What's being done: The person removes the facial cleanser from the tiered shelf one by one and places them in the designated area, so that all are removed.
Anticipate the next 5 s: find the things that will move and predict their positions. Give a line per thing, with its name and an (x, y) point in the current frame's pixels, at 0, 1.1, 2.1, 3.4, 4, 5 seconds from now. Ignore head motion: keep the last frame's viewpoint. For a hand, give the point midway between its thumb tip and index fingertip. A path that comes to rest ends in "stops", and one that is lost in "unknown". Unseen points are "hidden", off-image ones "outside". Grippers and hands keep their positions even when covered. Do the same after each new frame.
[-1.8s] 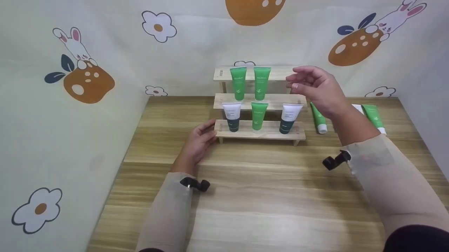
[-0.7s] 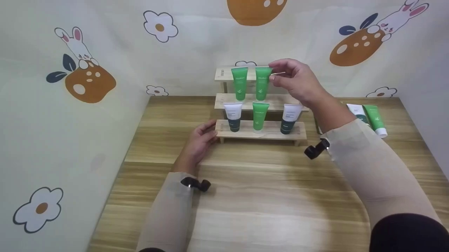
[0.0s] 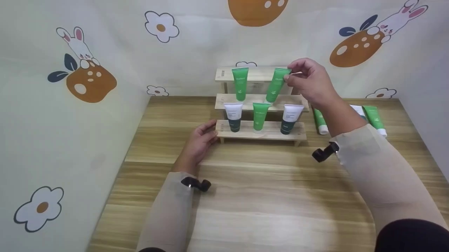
green tube with white cap: (276, 85) (317, 98) (319, 131) (316, 148) (316, 151) (315, 154)
right hand: (283, 75) (323, 81) (321, 116) (315, 131) (313, 133) (315, 122)

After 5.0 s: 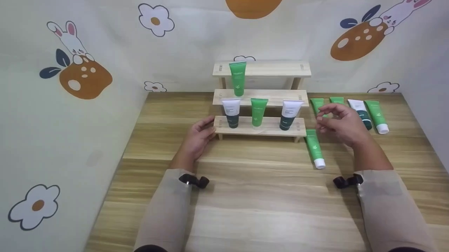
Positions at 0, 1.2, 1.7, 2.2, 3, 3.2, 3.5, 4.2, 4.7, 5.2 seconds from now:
green tube with white cap: (239, 78) (239, 78) (239, 78) (239, 78) (241, 80) (244, 80) (259, 81) (299, 79) (325, 97) (336, 119)
right hand: (314, 117) (296, 75) (267, 68) (250, 66) (243, 70) (249, 71) (263, 71) (306, 68) (333, 80) (342, 103)

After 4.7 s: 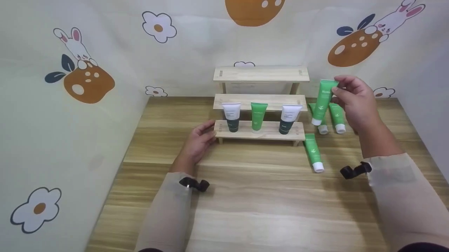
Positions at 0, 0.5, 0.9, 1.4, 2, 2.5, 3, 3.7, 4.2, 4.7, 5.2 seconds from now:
green tube with white cap: (323, 102) (334, 123) (334, 135) (334, 144) (331, 151) (331, 153) stops
right hand: (331, 85) (340, 108) (337, 119) (335, 126) (330, 132) (330, 133) (332, 133) (324, 126) (308, 115) (298, 108) (295, 110)

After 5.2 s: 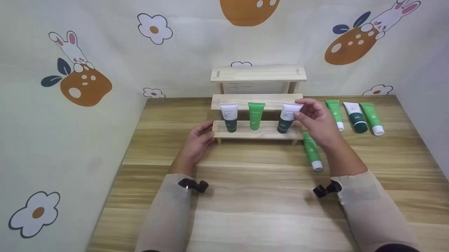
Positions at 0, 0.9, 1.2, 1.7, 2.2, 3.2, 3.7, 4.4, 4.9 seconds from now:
white and dark green tube: (288, 118) (329, 123) (343, 125) (357, 134) (356, 139) (351, 149) (351, 149) stops
right hand: (292, 110) (336, 110) (350, 110) (360, 116) (358, 120) (348, 130) (348, 130) (351, 131) (355, 127)

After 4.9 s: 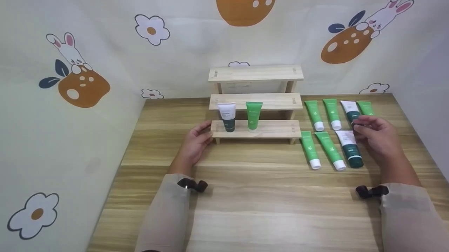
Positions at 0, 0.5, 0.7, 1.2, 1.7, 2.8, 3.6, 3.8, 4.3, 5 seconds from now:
green tube with white cap: (253, 115) (253, 115) (253, 115) (253, 115) (253, 115) (260, 116) (295, 120) (307, 119) (331, 118) (368, 127)
right hand: (352, 125) (331, 119) (319, 117) (286, 114) (266, 112) (265, 108) (301, 105) (314, 105) (340, 104) (377, 108)

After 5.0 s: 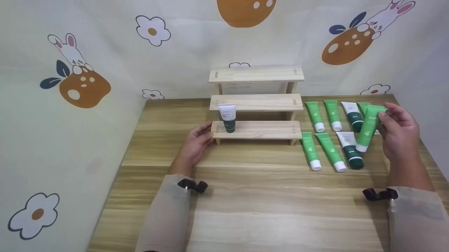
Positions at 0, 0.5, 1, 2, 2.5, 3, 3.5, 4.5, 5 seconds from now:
green tube with white cap: (369, 128) (375, 136) (372, 143) (369, 150) (374, 151) stops
right hand: (378, 109) (381, 115) (376, 122) (367, 129) (371, 128) (369, 121) (324, 118) (256, 115) (236, 111)

